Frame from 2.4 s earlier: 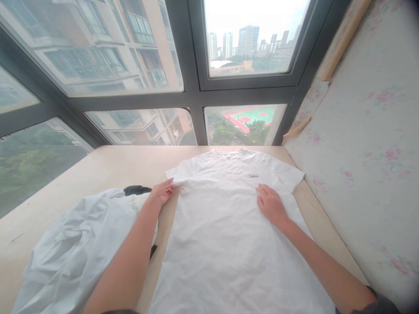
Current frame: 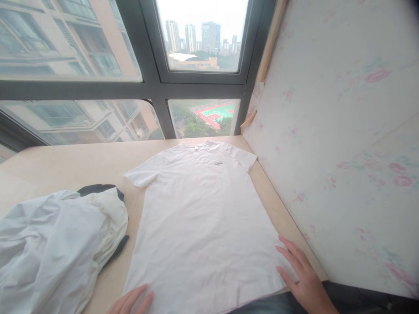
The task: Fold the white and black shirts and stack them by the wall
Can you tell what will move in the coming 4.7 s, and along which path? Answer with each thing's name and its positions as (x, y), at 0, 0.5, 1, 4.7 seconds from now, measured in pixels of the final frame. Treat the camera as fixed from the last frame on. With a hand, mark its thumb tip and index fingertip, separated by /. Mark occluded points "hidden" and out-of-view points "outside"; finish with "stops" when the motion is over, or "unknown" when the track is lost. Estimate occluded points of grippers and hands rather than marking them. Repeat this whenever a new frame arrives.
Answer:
right hand: (281, 268)/(276, 249) (298, 283)/(290, 273) (297, 257)/(290, 252) (272, 232)/(268, 223)

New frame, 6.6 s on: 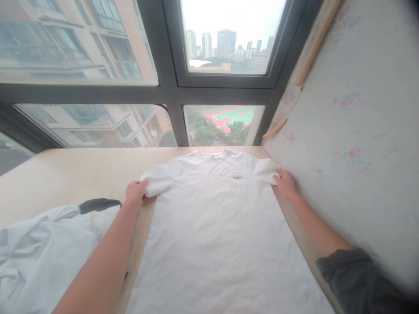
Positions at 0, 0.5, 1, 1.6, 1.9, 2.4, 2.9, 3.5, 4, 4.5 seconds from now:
white T-shirt with small chest logo: (217, 222) (216, 221) (215, 218) (208, 219) (206, 216) (204, 216) (206, 216) (205, 211) stops
right hand: (274, 177)/(276, 170) (274, 178)/(274, 172) (275, 181)/(274, 177) (234, 189)/(234, 179) (262, 166)/(260, 162) (266, 159)/(266, 154) (276, 177)/(275, 175) (267, 187)/(265, 179) (279, 182)/(280, 181) unknown

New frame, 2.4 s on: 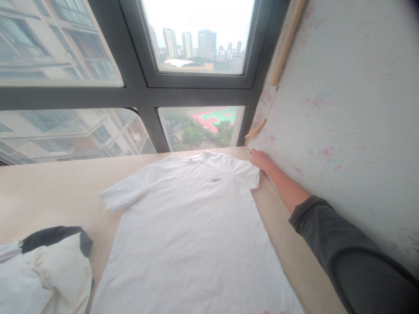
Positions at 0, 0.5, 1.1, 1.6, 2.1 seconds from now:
right hand: (251, 160)/(250, 155) (261, 178)/(259, 177) (252, 190)/(250, 182) (264, 184)/(265, 182) unknown

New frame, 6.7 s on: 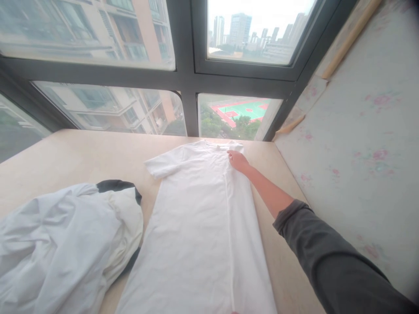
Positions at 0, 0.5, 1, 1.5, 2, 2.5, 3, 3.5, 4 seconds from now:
white T-shirt with small chest logo: (203, 216) (209, 217) (231, 219) (229, 213) (231, 212) (228, 212) stops
right hand: (233, 159)/(227, 154) (236, 179)/(232, 171) (256, 181)/(252, 174) (256, 181)/(251, 174) (257, 179)/(253, 172) (195, 152)/(198, 154) (200, 154)/(200, 148) (200, 151)/(198, 146) (208, 155)/(209, 155)

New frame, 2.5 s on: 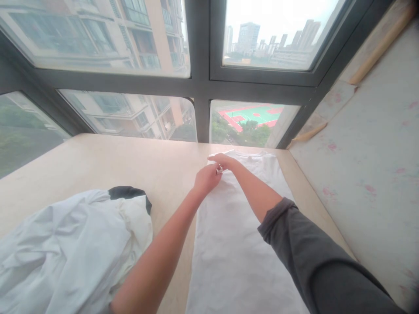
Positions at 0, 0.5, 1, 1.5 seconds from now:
left hand: (219, 173)/(219, 171) (204, 189)/(204, 181) (203, 182)/(204, 179) (218, 199)/(218, 199)
right hand: (207, 159)/(210, 162) (212, 162)/(212, 155) (212, 158)/(209, 153) (219, 163)/(220, 162)

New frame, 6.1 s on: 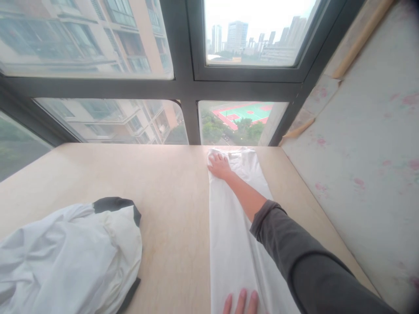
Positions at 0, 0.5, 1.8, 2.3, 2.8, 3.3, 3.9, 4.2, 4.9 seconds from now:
white T-shirt with small chest logo: (241, 222) (241, 222) (241, 222) (241, 222) (237, 246) (246, 265) (233, 223) (233, 224) (237, 231)
right hand: (209, 165)/(209, 158) (220, 176)/(219, 167) (270, 267)/(261, 246) outside outside outside (278, 221)/(271, 207) (296, 303)/(280, 282) outside

